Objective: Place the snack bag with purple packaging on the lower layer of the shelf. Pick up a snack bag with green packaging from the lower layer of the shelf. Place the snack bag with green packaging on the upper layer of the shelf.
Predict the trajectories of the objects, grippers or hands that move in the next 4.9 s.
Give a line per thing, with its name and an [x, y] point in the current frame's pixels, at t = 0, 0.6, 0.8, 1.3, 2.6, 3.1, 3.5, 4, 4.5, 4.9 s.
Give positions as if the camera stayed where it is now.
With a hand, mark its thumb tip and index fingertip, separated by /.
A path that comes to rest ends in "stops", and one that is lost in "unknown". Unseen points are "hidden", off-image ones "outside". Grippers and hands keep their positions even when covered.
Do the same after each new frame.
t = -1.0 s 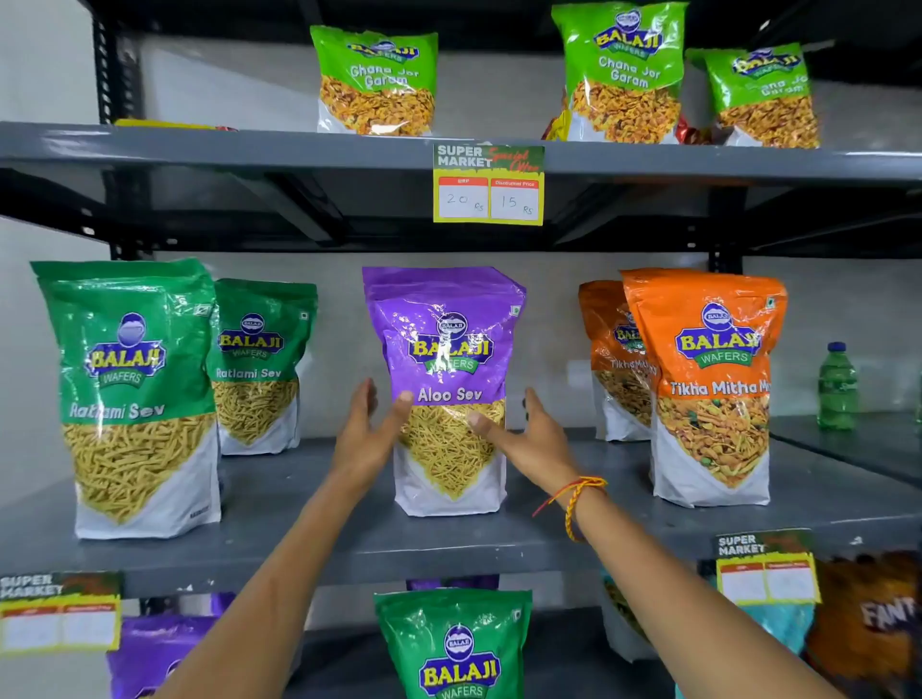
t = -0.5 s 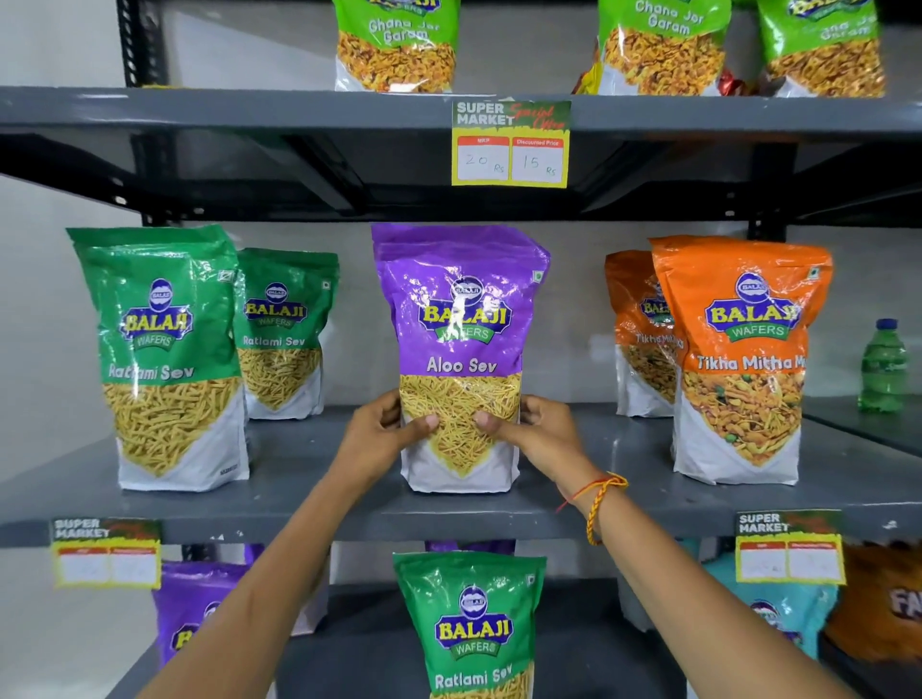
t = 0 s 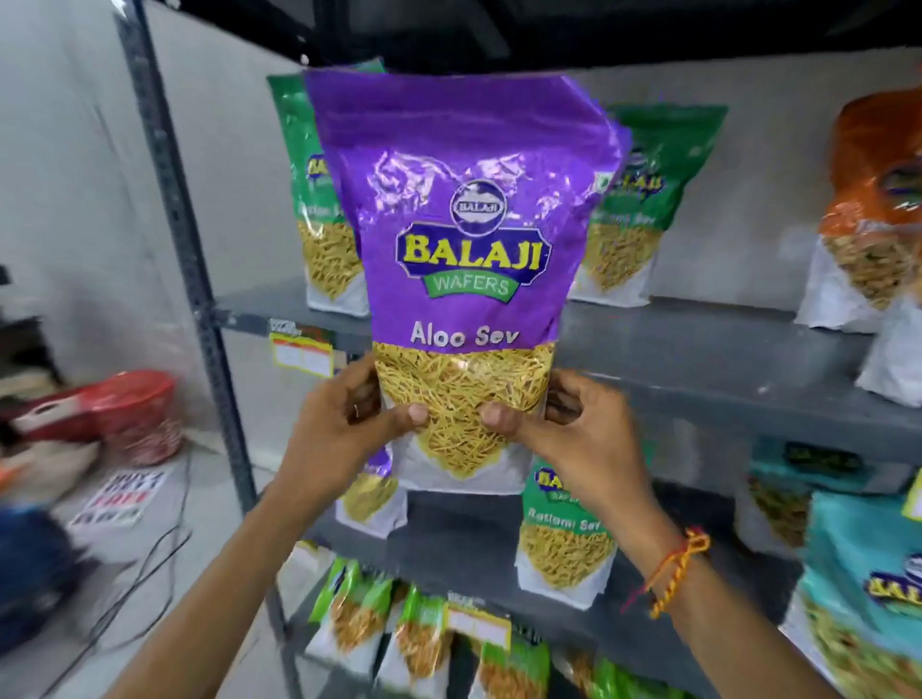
purple Balaji Aloo Sev snack bag: [465, 285] [424, 476] [433, 471] [456, 458] stops
green Balaji Ratlami Sev snack bag: [568, 525] [568, 525] [568, 525] [568, 525] [648, 469] [646, 181] [621, 220] [627, 218] [623, 218] [619, 271]
left hand: [428, 417]/[426, 374] [417, 549]/[405, 515] [425, 532]/[413, 497] [435, 532]/[416, 495] [624, 560]/[605, 507] [606, 273]/[597, 261] [588, 280]/[581, 267] [594, 314]/[581, 297] [592, 316]/[576, 298] [523, 341]/[516, 322]
right hand: [482, 417]/[499, 387] [444, 545]/[450, 518] [446, 529]/[457, 506] [471, 537]/[482, 518] [664, 578]/[692, 533] [658, 275]/[674, 257] [636, 282]/[647, 280] [626, 322]/[640, 319] [623, 320]/[644, 332] [569, 320]/[582, 302]

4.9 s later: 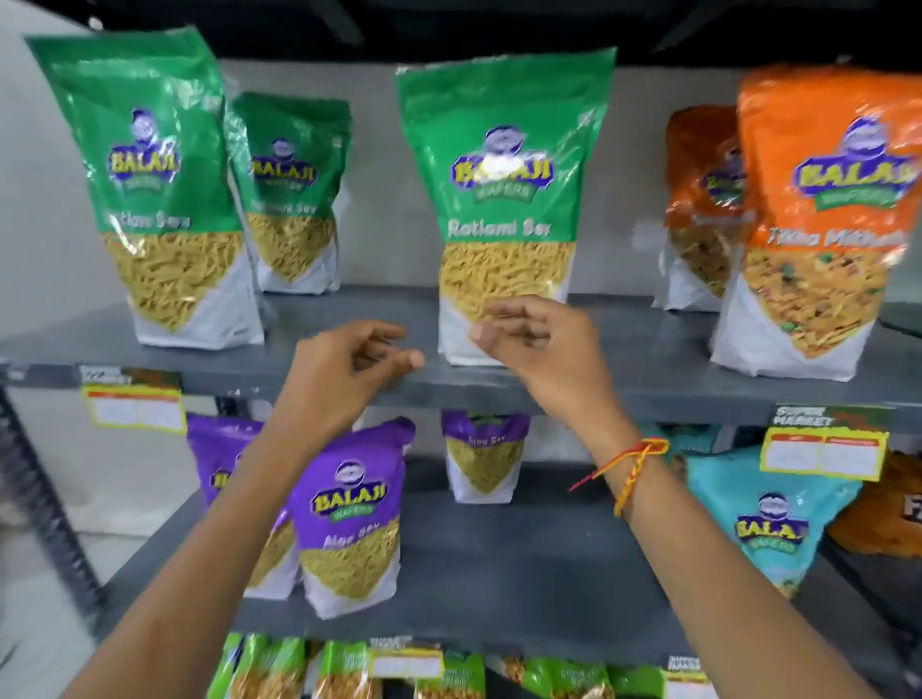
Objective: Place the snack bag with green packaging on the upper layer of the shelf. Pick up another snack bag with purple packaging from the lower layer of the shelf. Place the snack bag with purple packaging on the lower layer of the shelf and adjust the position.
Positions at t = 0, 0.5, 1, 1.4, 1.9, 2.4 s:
purple Balaji Aloo Sev snack bag: [350, 516] [355, 511] [439, 503] [490, 504] [482, 514] [483, 518]
left hand: [420, 360]/[409, 338] [325, 607]/[309, 583] [415, 572]/[403, 550] [462, 565]/[448, 529] [469, 569]/[450, 536] [470, 573]/[451, 542]
right hand: [467, 333]/[478, 312] [373, 575]/[396, 527] [454, 571]/[460, 531] [493, 562]/[513, 527] [486, 573]/[504, 552] [487, 584]/[507, 561]

